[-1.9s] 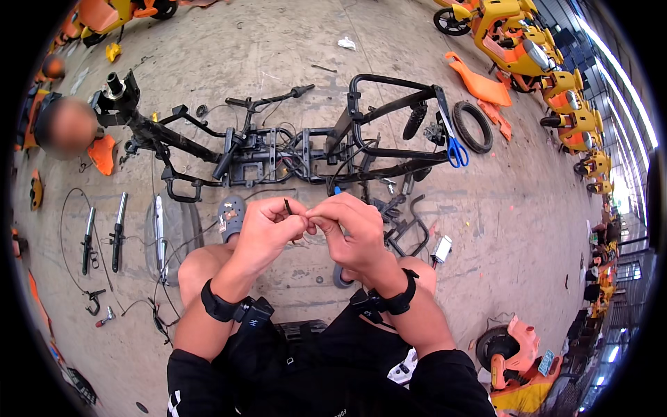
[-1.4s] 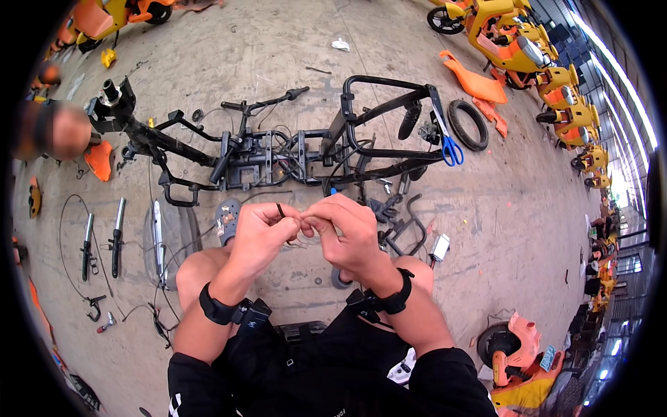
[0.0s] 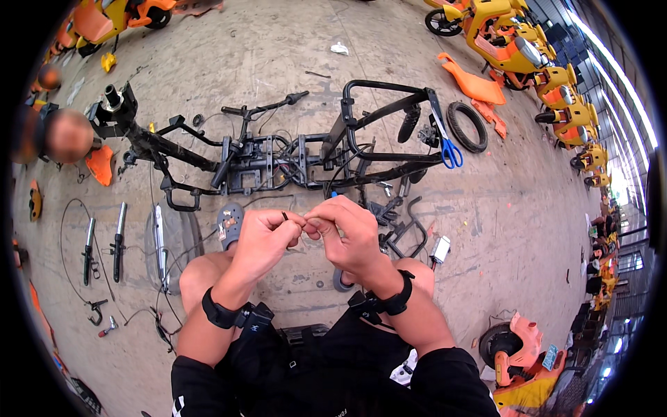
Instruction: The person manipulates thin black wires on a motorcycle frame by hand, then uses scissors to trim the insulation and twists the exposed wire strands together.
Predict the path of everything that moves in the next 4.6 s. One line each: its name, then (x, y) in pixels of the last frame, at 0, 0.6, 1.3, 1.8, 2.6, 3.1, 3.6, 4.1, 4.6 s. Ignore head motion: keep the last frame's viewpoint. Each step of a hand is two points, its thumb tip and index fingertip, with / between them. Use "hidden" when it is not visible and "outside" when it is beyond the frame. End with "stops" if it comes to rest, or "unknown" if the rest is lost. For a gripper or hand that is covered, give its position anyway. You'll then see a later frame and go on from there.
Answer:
left hand: (295, 225)/(308, 228) (296, 225)/(309, 231) (308, 229)/(308, 216) (305, 233)/(303, 223) (288, 212)/(289, 213) (308, 234)/(302, 236) (354, 260)/(344, 253) (321, 265)/(307, 264) (335, 256)/(317, 246)
right hand: (317, 218)/(314, 214) (320, 223)/(314, 217) (320, 211)/(316, 211) (314, 219)/(311, 217) (310, 226)/(311, 225) (305, 236)/(303, 227) (348, 251)/(347, 249) (294, 244)/(298, 245) (322, 247)/(306, 246)

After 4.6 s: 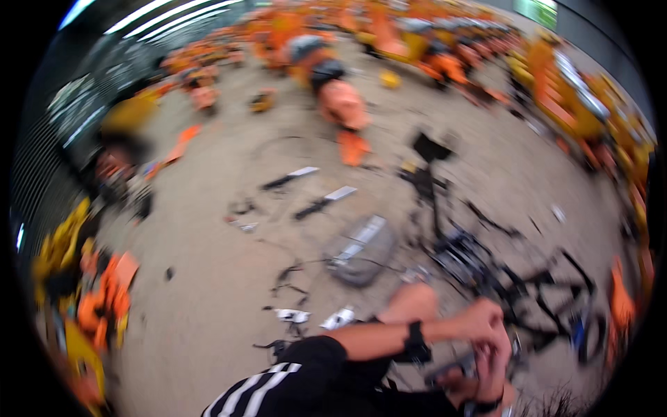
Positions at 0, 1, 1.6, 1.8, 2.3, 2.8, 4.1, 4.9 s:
thin black electrical wires: hidden (506, 298) (502, 293) (500, 299) (500, 297) (493, 288) (501, 294) (500, 294)
left hand: (498, 335)/(491, 325) (505, 303)/(506, 304) (503, 289)/(505, 290) (503, 294)/(504, 295) (500, 284)/(500, 294) (491, 278)/(491, 288) (499, 292)/(498, 294) (499, 293)/(499, 294)
right hand: (496, 326)/(486, 320) (518, 299)/(521, 295) (510, 297)/(510, 291) (512, 297)/(511, 291) (515, 300)/(515, 296) (507, 292)/(506, 289) (509, 298)/(510, 291) (499, 303)/(509, 293)

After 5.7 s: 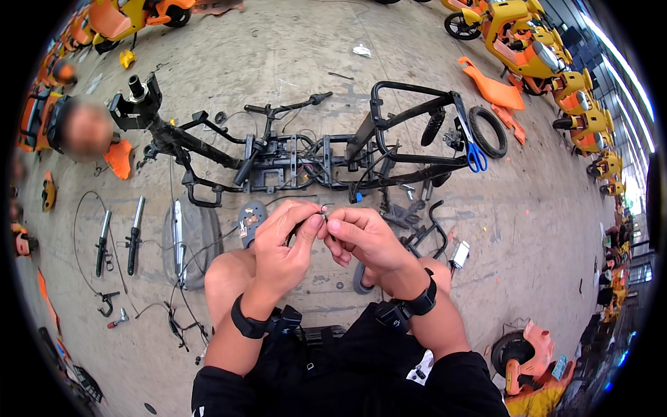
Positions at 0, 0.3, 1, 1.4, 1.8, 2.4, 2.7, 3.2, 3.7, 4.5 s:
thin black electrical wires: (318, 214) (318, 216) (322, 211) (327, 211) (327, 211) (323, 211) (322, 214) (312, 216) (314, 210) (330, 225)
left hand: (317, 215)/(318, 209) (315, 219)/(319, 212) (316, 217)/(318, 212) (323, 219)/(324, 208) (321, 216)/(321, 203) (324, 219)/(317, 196) (320, 216)/(311, 187) (304, 210)/(304, 189) (302, 206)/(302, 189) (326, 220)/(329, 213)
right hand: (331, 224)/(321, 232) (328, 225)/(324, 227) (330, 222)/(331, 211) (348, 209)/(343, 199) (344, 211)/(339, 209) (340, 216)/(336, 210) (337, 222)/(332, 212) (330, 229)/(330, 212) (340, 211)/(339, 203) (336, 215)/(338, 210)

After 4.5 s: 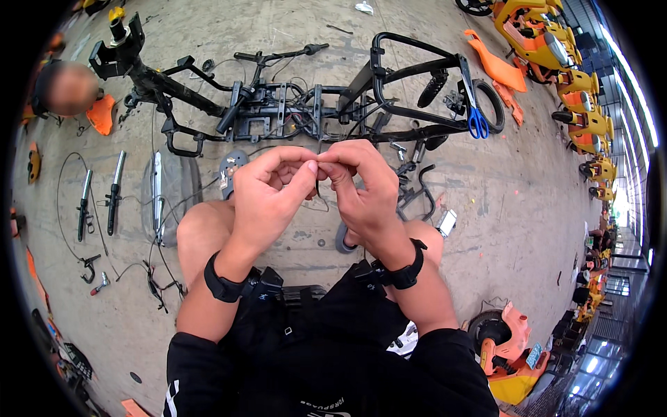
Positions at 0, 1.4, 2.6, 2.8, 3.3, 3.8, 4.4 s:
left hand: (313, 165)/(317, 158) (302, 170)/(304, 165) (302, 177)/(308, 172) (296, 169)/(300, 164) (308, 180)/(313, 163) (304, 178)/(307, 171) (299, 181)/(304, 175)
right hand: (325, 160)/(327, 155) (322, 169)/(320, 162) (329, 172)/(318, 168) (332, 168)/(326, 163) (330, 169)/(324, 162) (324, 175)/(319, 168) (323, 178)/(318, 169)

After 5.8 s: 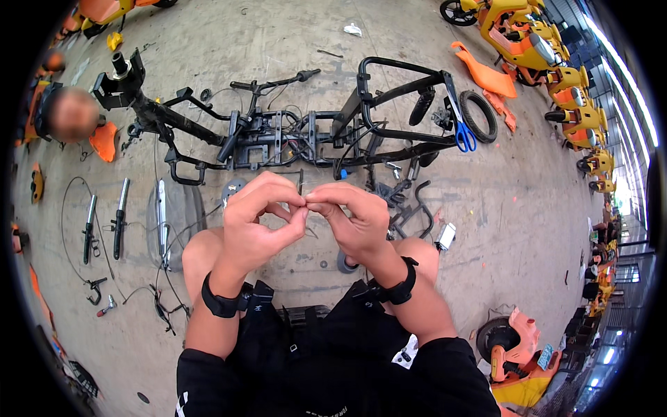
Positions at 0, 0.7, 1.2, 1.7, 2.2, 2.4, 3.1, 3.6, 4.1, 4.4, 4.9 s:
thin black electrical wires: (303, 202) (301, 208) (305, 204) (308, 201) (304, 203) (304, 202) (311, 203) (318, 195) (307, 188) (313, 191) (294, 175)
left hand: (302, 211)/(303, 200) (298, 222)/(297, 213) (299, 209)/(301, 201) (299, 206)/(303, 199) (298, 203)/(298, 201) (298, 201)/(299, 199) (298, 202)/(297, 193) (312, 207)/(319, 200) (309, 202)/(311, 191) (310, 208)/(311, 189) (285, 184)/(294, 193)
right hand: (316, 202)/(312, 195) (310, 210)/(305, 206) (314, 202)/(308, 196) (314, 198)/(308, 192) (314, 201)/(307, 194) (314, 200)/(309, 193) (321, 190)/(318, 183) (339, 177)/(331, 171) (337, 172)/(314, 160) (320, 176)/(305, 177) (335, 156)/(320, 156)

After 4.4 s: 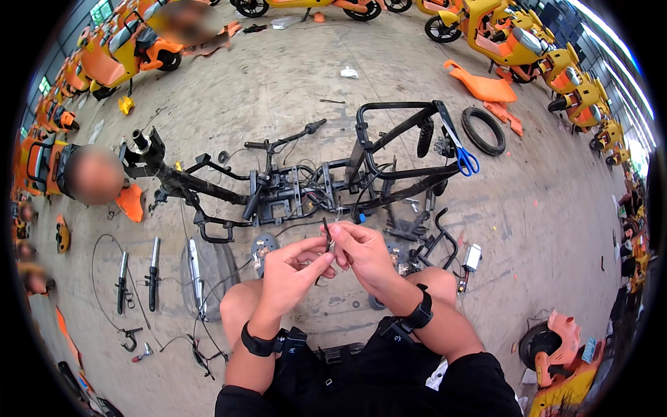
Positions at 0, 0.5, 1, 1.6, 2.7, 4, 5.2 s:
blue-handled scissors: (461, 150) (461, 150) (461, 152) (461, 177) (344, 261) (328, 256) (317, 262)
thin black electrical wires: (329, 242) (311, 230) (323, 218) (316, 206) (322, 237) (305, 240) (307, 242)
left hand: (328, 256)/(328, 240) (304, 239)/(314, 244) (319, 226)/(325, 226) (315, 217)/(321, 204) (316, 242)/(318, 242) (299, 242)/(303, 245) (303, 242)/(302, 240)
right hand: (333, 228)/(321, 230) (344, 209)/(332, 209) (467, 168)/(470, 160) (467, 200)/(445, 182) (326, 280)/(330, 246) (324, 290)/(332, 254) (306, 289)/(310, 264)

